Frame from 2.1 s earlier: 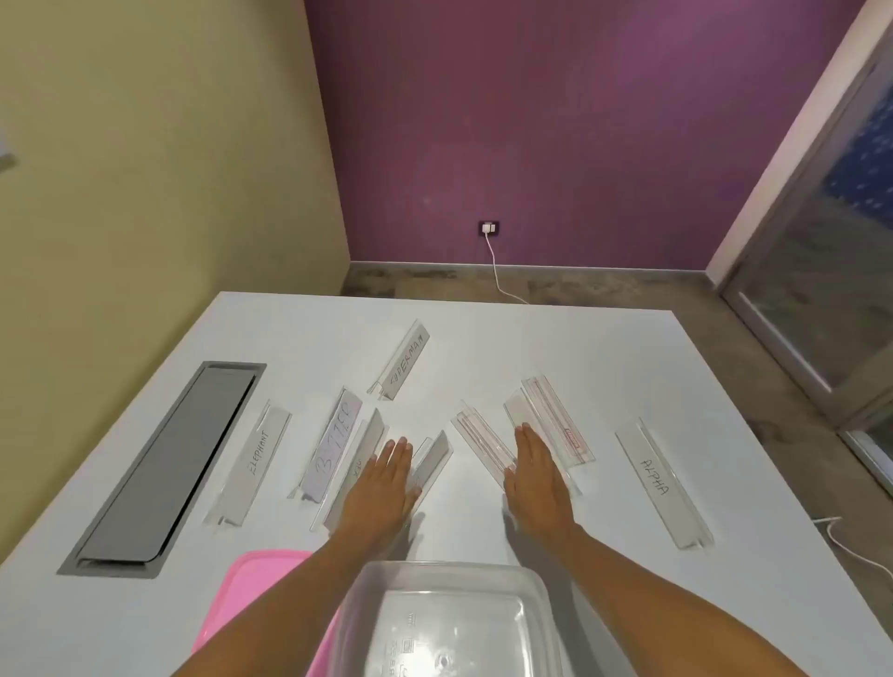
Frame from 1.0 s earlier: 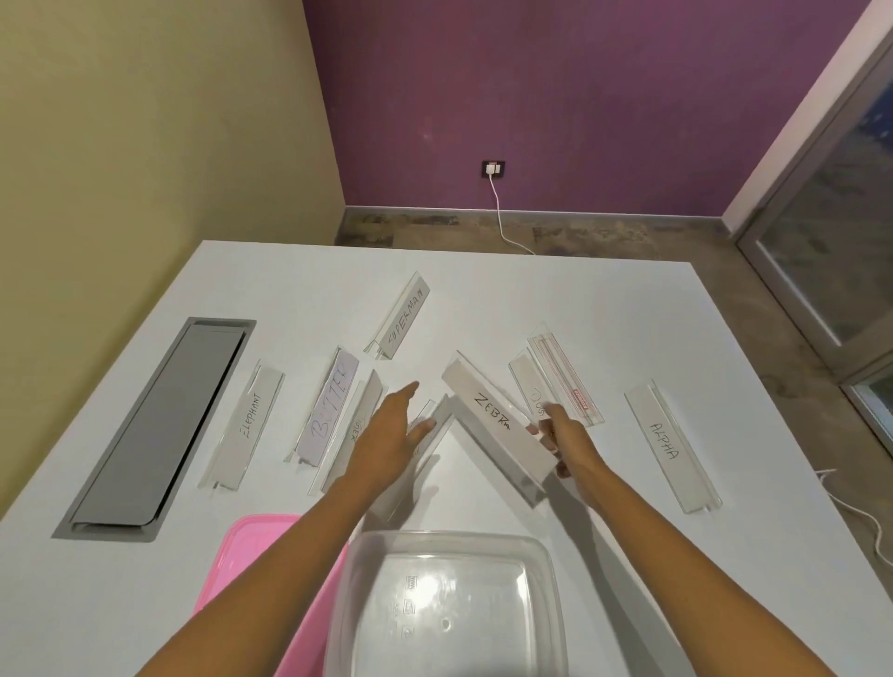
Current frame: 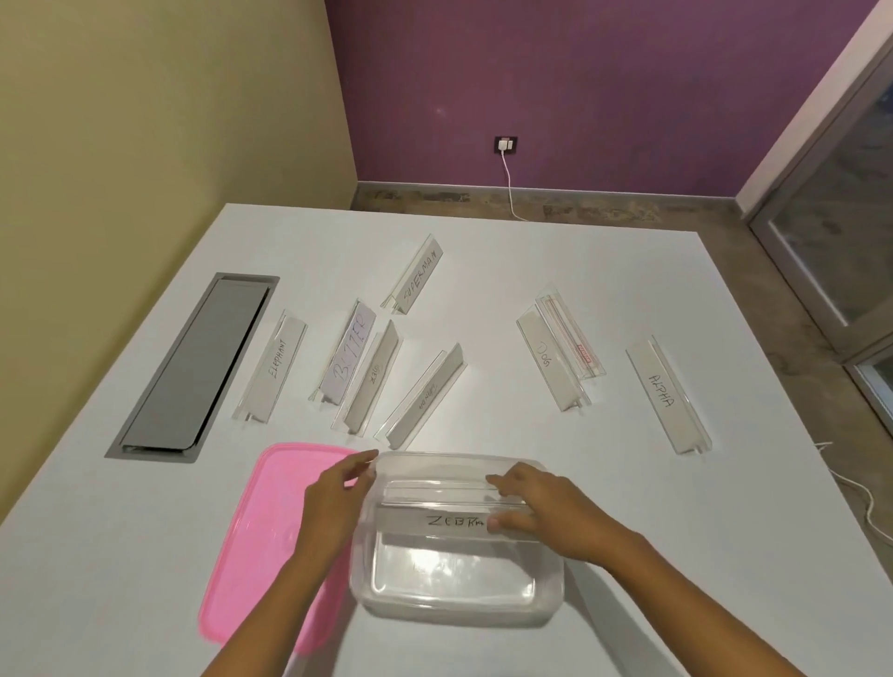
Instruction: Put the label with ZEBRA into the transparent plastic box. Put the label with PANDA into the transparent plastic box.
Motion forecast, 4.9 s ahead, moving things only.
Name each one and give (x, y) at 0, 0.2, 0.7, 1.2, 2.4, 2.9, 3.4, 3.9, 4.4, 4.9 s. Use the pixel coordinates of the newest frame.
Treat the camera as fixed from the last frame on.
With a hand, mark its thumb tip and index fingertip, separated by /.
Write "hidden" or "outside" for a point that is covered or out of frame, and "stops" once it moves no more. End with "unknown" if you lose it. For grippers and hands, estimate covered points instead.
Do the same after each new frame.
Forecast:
PANDA label: (426, 396) (426, 396) (426, 396) (426, 396) (480, 376) (462, 487) (445, 512) (456, 514) stops
TIGER label: (373, 377) (373, 377) (373, 377) (373, 377) (373, 377) (373, 377) (373, 377) (373, 377) (375, 375) (387, 343)
left hand: (373, 470)/(378, 451) (372, 481)/(377, 450) (376, 482)/(375, 451) (399, 437)/(389, 416) (472, 443)/(477, 425) (358, 458)/(370, 421) (368, 476)/(373, 449) (355, 440)/(350, 420) (352, 414)/(350, 422) (375, 403)/(377, 407)
right hand: (485, 520)/(483, 477) (478, 520)/(483, 489) (507, 547)/(502, 526) (526, 489)/(513, 459) (474, 398)/(478, 381) (483, 514)/(479, 464) (481, 512)/(470, 484) (499, 485)/(486, 458) (541, 486)/(522, 453) (525, 446)/(505, 419)

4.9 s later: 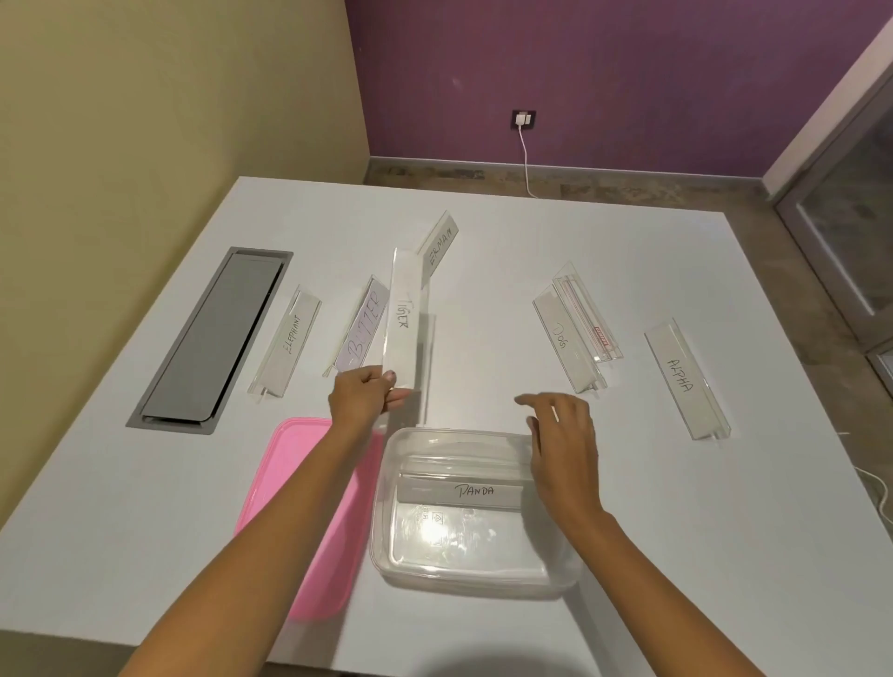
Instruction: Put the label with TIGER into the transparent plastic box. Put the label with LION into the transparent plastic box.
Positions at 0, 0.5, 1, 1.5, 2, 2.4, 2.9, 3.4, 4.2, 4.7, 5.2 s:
TIGER label: (403, 320) (485, 339) (478, 467) (471, 491) (472, 493) (480, 496) (480, 496) (480, 496) (480, 496) (480, 496) hidden
LION label: (568, 342) (568, 342) (568, 342) (568, 342) (568, 342) (566, 337) (559, 342) (546, 340) (563, 360) (494, 455) (472, 487)
left hand: (391, 380)/(393, 384) (479, 424)/(468, 412) (421, 494)/(444, 419) (410, 520)/(443, 485) (426, 483)/(448, 461) (431, 480)/(447, 461) (428, 484)/(447, 465) (431, 481)/(447, 463) (431, 485)/(452, 451) (425, 477)/(427, 421) (413, 489)/(429, 478)
right hand: (541, 427)/(521, 399) (478, 387)/(485, 371) (515, 495)/(504, 439) (514, 494)/(493, 457) (500, 469)/(496, 465) (587, 379)/(591, 368) (589, 393)/(594, 385) (546, 391)/(574, 370) (567, 390)/(590, 383) (537, 481)/(527, 434) (507, 491)/(496, 451)

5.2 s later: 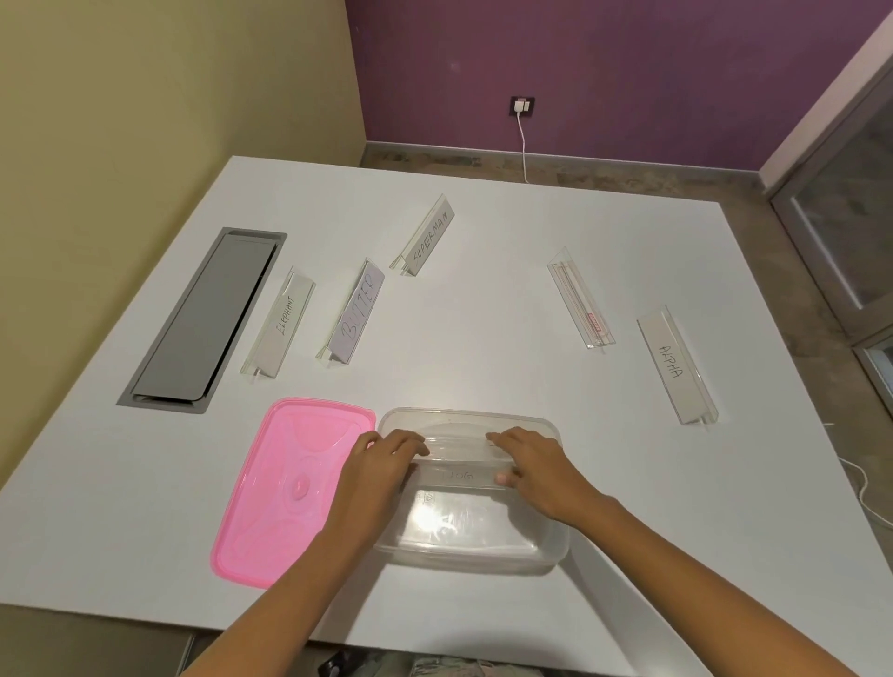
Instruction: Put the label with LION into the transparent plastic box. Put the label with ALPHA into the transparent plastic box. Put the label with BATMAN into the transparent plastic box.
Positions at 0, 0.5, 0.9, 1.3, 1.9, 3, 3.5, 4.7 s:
ALPHA label: (677, 366) (677, 366) (673, 356) (664, 363) (651, 375) (473, 460) (464, 471) (470, 474)
left hand: (405, 468)/(421, 456) (414, 468)/(432, 456) (438, 463)/(451, 442) (434, 464)/(452, 443) (439, 463)/(450, 445) (407, 472)/(428, 433) (403, 466)/(423, 445) (435, 461)/(450, 435)
right hand: (498, 471)/(488, 432) (551, 424)/(539, 409) (687, 390)/(697, 373) (667, 423)/(699, 396) (649, 430)/(693, 413) (518, 472)/(512, 426) (519, 470)/(502, 434) (597, 330)/(600, 309)

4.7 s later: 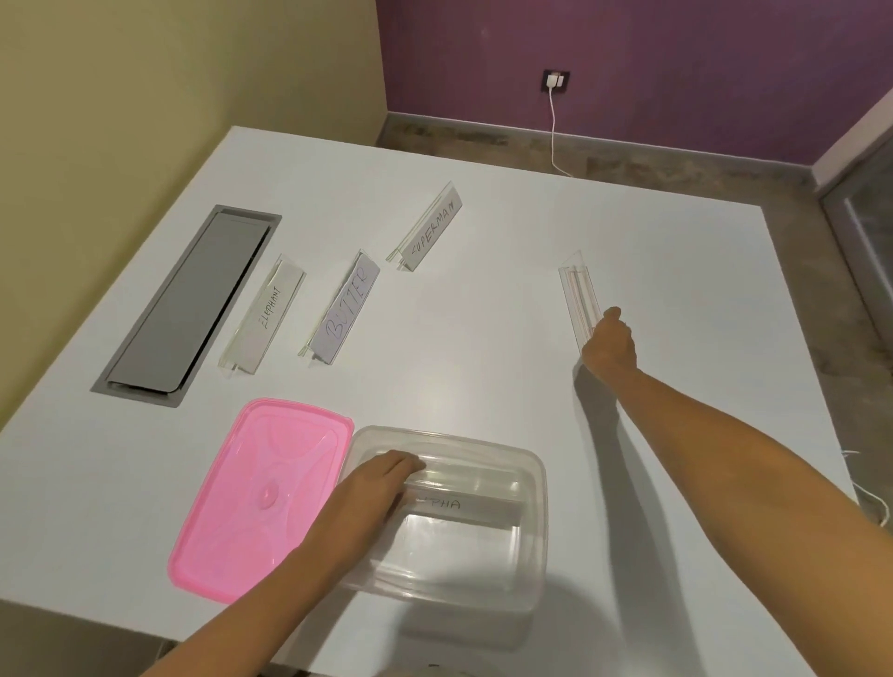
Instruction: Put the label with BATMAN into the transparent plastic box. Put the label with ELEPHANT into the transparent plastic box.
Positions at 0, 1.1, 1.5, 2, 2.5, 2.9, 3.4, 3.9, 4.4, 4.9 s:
BATMAN label: (582, 304) (493, 392) (442, 480) (433, 494) stops
ELEPHANT label: (264, 315) (264, 315) (264, 315) (264, 315) (264, 315) (264, 315) (267, 310) (270, 309) (277, 312) (321, 302)
left hand: (405, 488)/(424, 460) (408, 440)/(395, 387) (380, 501)/(389, 420) (361, 520)/(380, 476) (361, 515)/(384, 478) (334, 417)/(339, 403) (247, 350)/(211, 335) (251, 351)/(222, 340) (273, 371)/(227, 355) (304, 366)/(273, 346)
right hand: (603, 349)/(609, 325) (526, 433)/(524, 411) (482, 506)/(477, 455) (477, 514)/(470, 457) (493, 502)/(472, 453) (476, 478)/(478, 442) (491, 440)/(472, 426) (494, 447)/(470, 430) (488, 441)/(469, 429) (481, 439)/(487, 399)

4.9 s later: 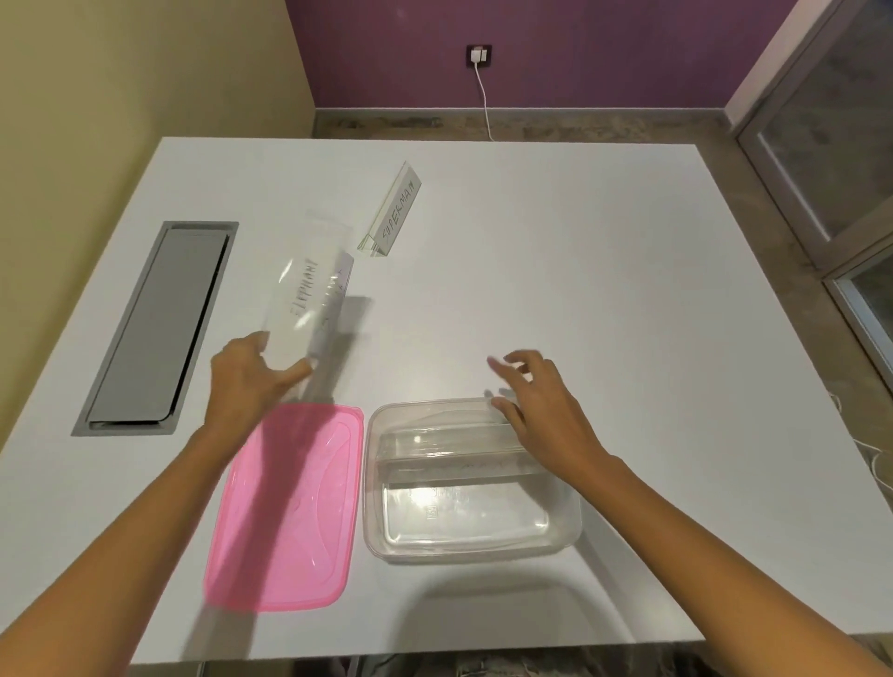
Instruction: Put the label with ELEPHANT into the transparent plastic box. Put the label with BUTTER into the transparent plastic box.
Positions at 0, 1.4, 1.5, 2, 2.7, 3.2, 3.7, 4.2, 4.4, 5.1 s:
ELEPHANT label: (306, 296) (467, 513) (467, 516) (468, 519) (467, 518) (467, 518) (467, 518) (467, 518) (467, 518) hidden
BUTTER label: (335, 296) (335, 296) (335, 296) (335, 296) (326, 300) (326, 297) (362, 321) (420, 368) (440, 443) (459, 526)
left hand: (306, 360)/(268, 347) (396, 520)/(425, 481) (397, 509)/(425, 482) (417, 480)/(423, 476) (331, 358)/(293, 354) (324, 355)/(295, 350) (337, 357)/(314, 377) (366, 423)/(355, 378) (377, 491)/(377, 432) (411, 534)/(413, 484)
right hand: (497, 394)/(495, 356) (555, 495)/(532, 496) (551, 496)/(526, 496) (544, 495)/(519, 486) (525, 417)/(498, 389) (523, 420)/(498, 399) (499, 410)/(494, 381) (476, 389)/(480, 306) (486, 454)/(462, 365) (504, 540)/(487, 478)

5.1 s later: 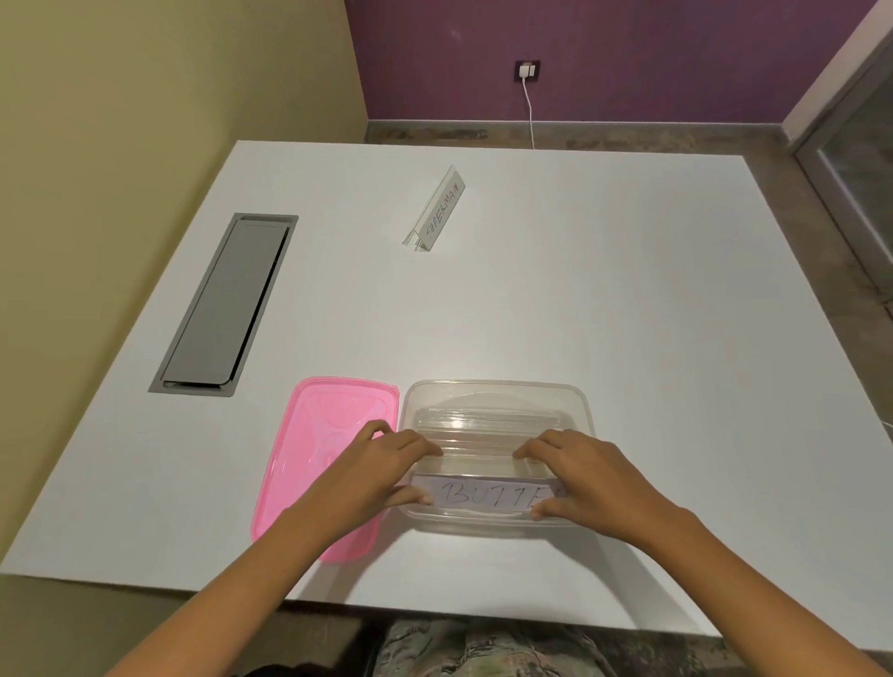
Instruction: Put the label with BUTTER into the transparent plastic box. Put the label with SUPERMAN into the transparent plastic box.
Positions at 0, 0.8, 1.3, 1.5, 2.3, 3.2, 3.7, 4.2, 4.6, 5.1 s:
SUPERMAN label: (437, 209) (437, 209) (437, 209) (437, 209) (437, 209) (441, 204) (441, 208) (486, 231) (507, 310) (503, 383)
left hand: (440, 491)/(444, 450) (446, 430)/(464, 411) (447, 418)/(464, 394) (445, 414)/(459, 391) (426, 267)/(410, 256) (422, 240)/(408, 235) (438, 251)/(406, 239) (466, 270)/(436, 282) (472, 330)/(459, 318) (452, 397)/(459, 350)
right hand: (525, 508)/(513, 450) (530, 492)/(513, 455) (521, 498)/(509, 463) (514, 461)/(507, 450) (529, 336)/(525, 333) (525, 281)/(519, 278) (523, 283)/(518, 279) (526, 275)/(537, 219) (538, 340)/(507, 270) (534, 403)/(519, 350)

